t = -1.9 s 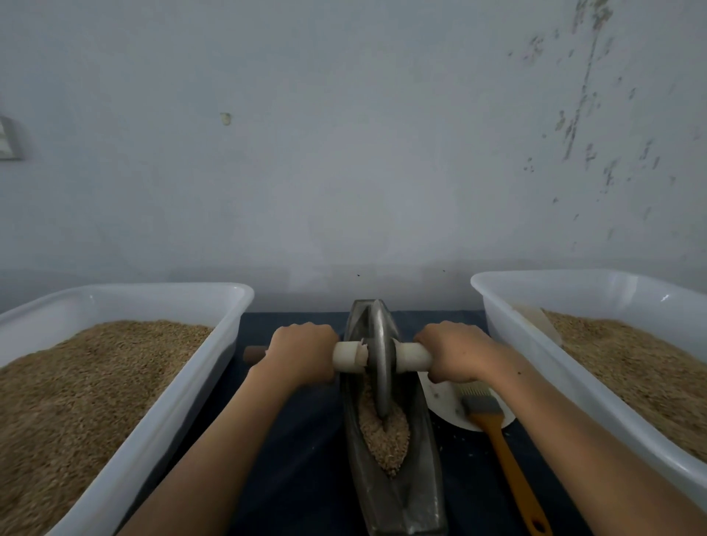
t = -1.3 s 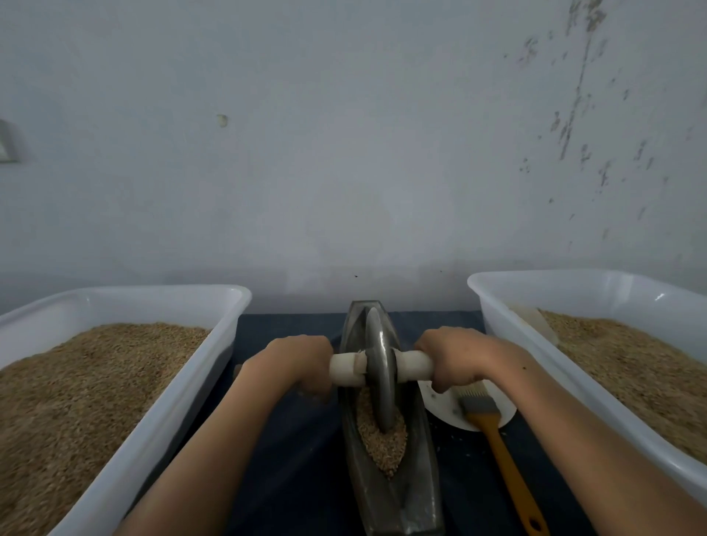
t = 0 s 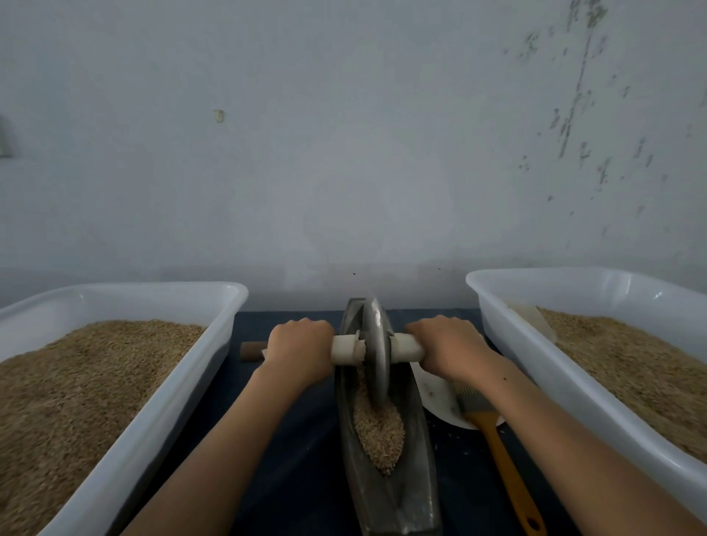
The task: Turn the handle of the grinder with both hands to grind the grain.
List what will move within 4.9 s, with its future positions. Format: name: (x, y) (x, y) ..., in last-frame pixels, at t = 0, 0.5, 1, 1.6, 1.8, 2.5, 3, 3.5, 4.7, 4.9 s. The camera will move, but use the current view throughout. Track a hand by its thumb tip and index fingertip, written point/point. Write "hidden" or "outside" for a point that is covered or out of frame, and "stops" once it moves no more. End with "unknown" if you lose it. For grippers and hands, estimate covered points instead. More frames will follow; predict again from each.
metal grinding wheel with wooden axle handle: (378, 349) (377, 353) (379, 364) (375, 351) (380, 364) (378, 357) (375, 347) (380, 364) (374, 346) (376, 358)
left hand: (327, 354)/(326, 336) (325, 362)/(325, 342) (322, 387)/(323, 358) (323, 360)/(324, 340) (325, 384)/(323, 356) (326, 370)/(325, 349) (329, 353)/(327, 339) (325, 383)/(323, 355) (325, 347)/(326, 335) (322, 372)/(322, 346)
right hand: (420, 353)/(407, 344) (422, 361)/(411, 349) (429, 385)/(414, 362) (421, 357)/(406, 344) (431, 386)/(413, 365) (428, 370)/(414, 354) (415, 341)/(404, 336) (430, 384)/(414, 363) (417, 344)/(406, 337) (427, 370)/(414, 353)

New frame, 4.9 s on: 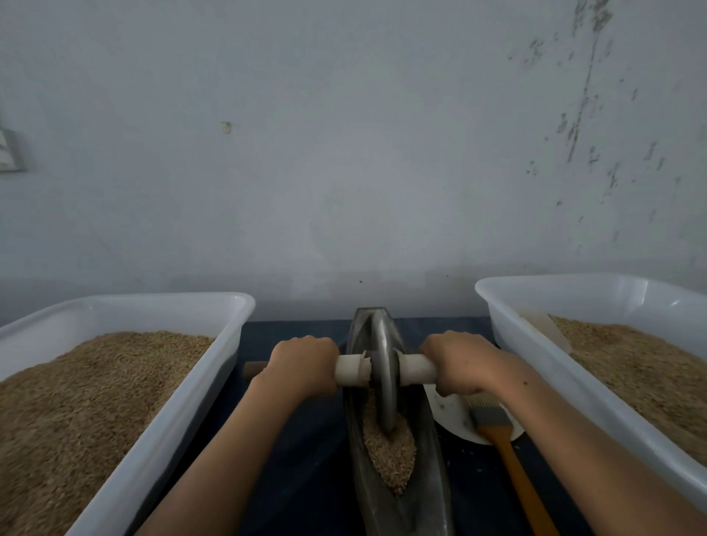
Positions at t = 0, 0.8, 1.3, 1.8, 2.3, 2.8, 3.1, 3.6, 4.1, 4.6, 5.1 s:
left hand: (330, 384)/(330, 357) (331, 396)/(331, 367) (335, 366)/(334, 348) (335, 381)/(332, 356) (332, 393)/(330, 365) (336, 365)/(336, 349) (330, 399)/(331, 375) (335, 371)/(334, 351) (335, 371)/(333, 352) (330, 400)/(330, 369) (330, 365)/(329, 347)
right hand: (437, 382)/(424, 364) (441, 392)/(424, 373) (426, 352)/(417, 348) (434, 380)/(422, 365) (438, 391)/(424, 372) (427, 357)/(416, 350) (440, 399)/(426, 378) (429, 362)/(417, 355) (431, 365)/(418, 357) (442, 394)/(427, 375) (428, 354)/(418, 349)

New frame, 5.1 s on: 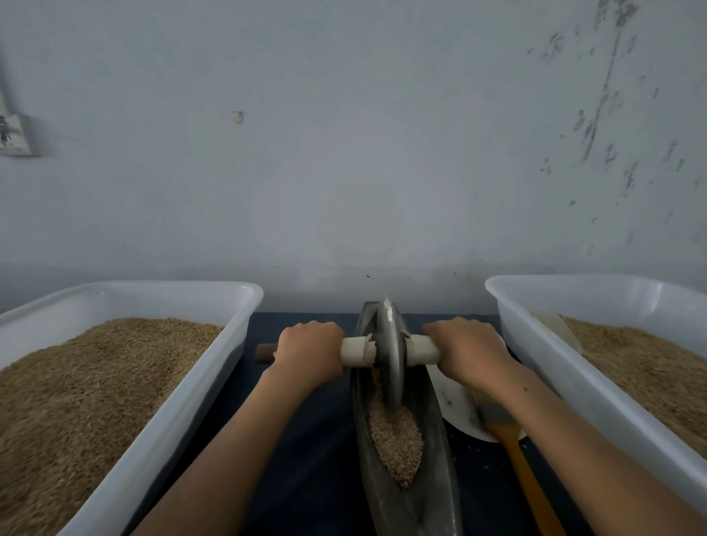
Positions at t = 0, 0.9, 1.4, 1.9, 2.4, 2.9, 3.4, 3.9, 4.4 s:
metal grinding wheel with wooden axle handle: (390, 351) (392, 365) (392, 352) (392, 363) (395, 369) (391, 352) (393, 362) (394, 368) (391, 353)
left hand: (338, 357)/(337, 340) (334, 387)/(334, 356) (338, 352)/(339, 334) (335, 378)/(333, 352) (331, 393)/(333, 365) (339, 356)/(338, 338) (336, 377)/(335, 353) (334, 393)/(335, 363) (338, 358)/(337, 340)
right hand: (436, 350)/(426, 345) (445, 380)/(430, 363) (437, 355)/(425, 349) (443, 375)/(430, 360) (449, 394)/(434, 374) (437, 354)/(426, 348) (442, 377)/(428, 362) (449, 392)/(434, 372) (436, 361)/(423, 350)

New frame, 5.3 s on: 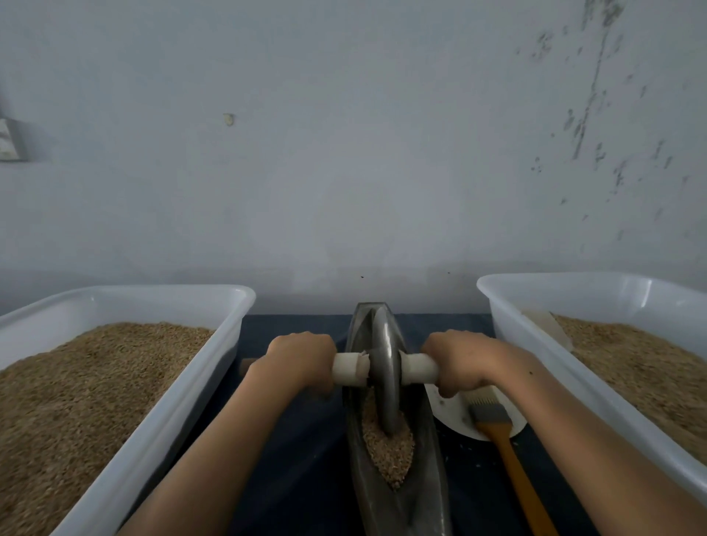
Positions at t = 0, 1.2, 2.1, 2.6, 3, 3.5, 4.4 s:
metal grinding wheel with wooden axle handle: (384, 369) (384, 352) (383, 360) (384, 355) (387, 372) (384, 356) (386, 371)
left hand: (324, 388)/(325, 359) (330, 356)/(329, 339) (331, 370)/(330, 348) (332, 363)/(329, 344) (326, 396)/(327, 367) (331, 364)/(328, 344) (326, 394)/(325, 364)
right hand: (440, 390)/(426, 372) (429, 355)/(417, 348) (433, 371)/(421, 356) (429, 360)/(420, 351) (443, 394)/(430, 376) (431, 360)/(418, 350) (441, 391)/(431, 373)

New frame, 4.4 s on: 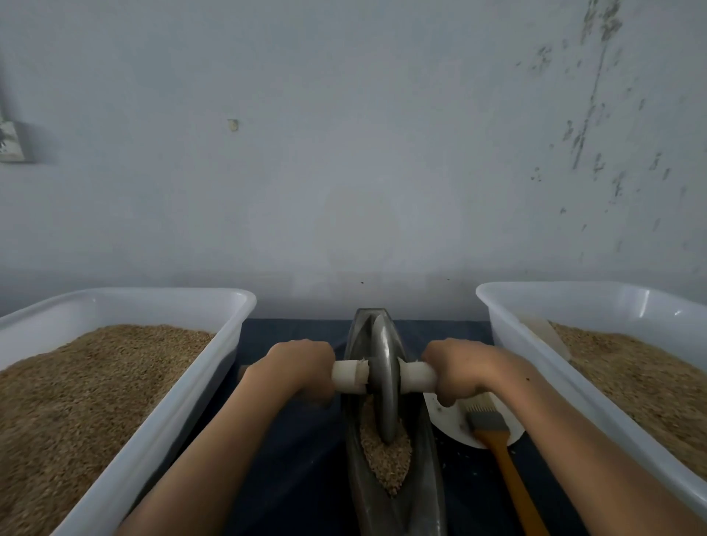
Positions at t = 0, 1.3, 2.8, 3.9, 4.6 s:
metal grinding wheel with wooden axle handle: (384, 377) (379, 365) (383, 374) (381, 358) (383, 355)
left hand: (325, 399)/(324, 369) (325, 379)/(326, 354) (325, 393)/(324, 363) (330, 363)/(330, 346) (332, 352)/(333, 339)
right hand: (439, 398)/(429, 380) (431, 374)/(419, 360) (436, 398)/(426, 377) (426, 360)/(416, 352) (426, 358)/(416, 353)

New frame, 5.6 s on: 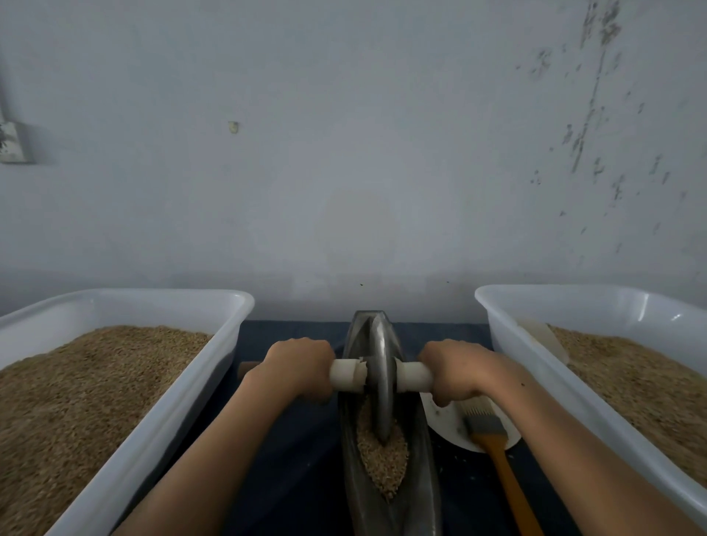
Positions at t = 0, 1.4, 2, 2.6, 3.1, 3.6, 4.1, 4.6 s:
metal grinding wheel with wooden axle handle: (381, 376) (380, 374) (379, 360) (378, 356) (381, 370) (382, 379) (380, 361) (380, 357)
left hand: (326, 390)/(326, 364) (325, 390)/(326, 362) (329, 360)/(330, 345) (330, 353)/(329, 344) (328, 381)/(327, 358) (324, 400)/(325, 368) (327, 367)/(329, 348) (331, 358)/(333, 345)
right hand: (435, 397)/(424, 377) (435, 394)/(422, 374) (428, 369)/(417, 359) (424, 356)/(415, 352) (431, 384)/(421, 370) (438, 403)/(427, 383) (429, 371)/(417, 361) (424, 362)/(415, 355)

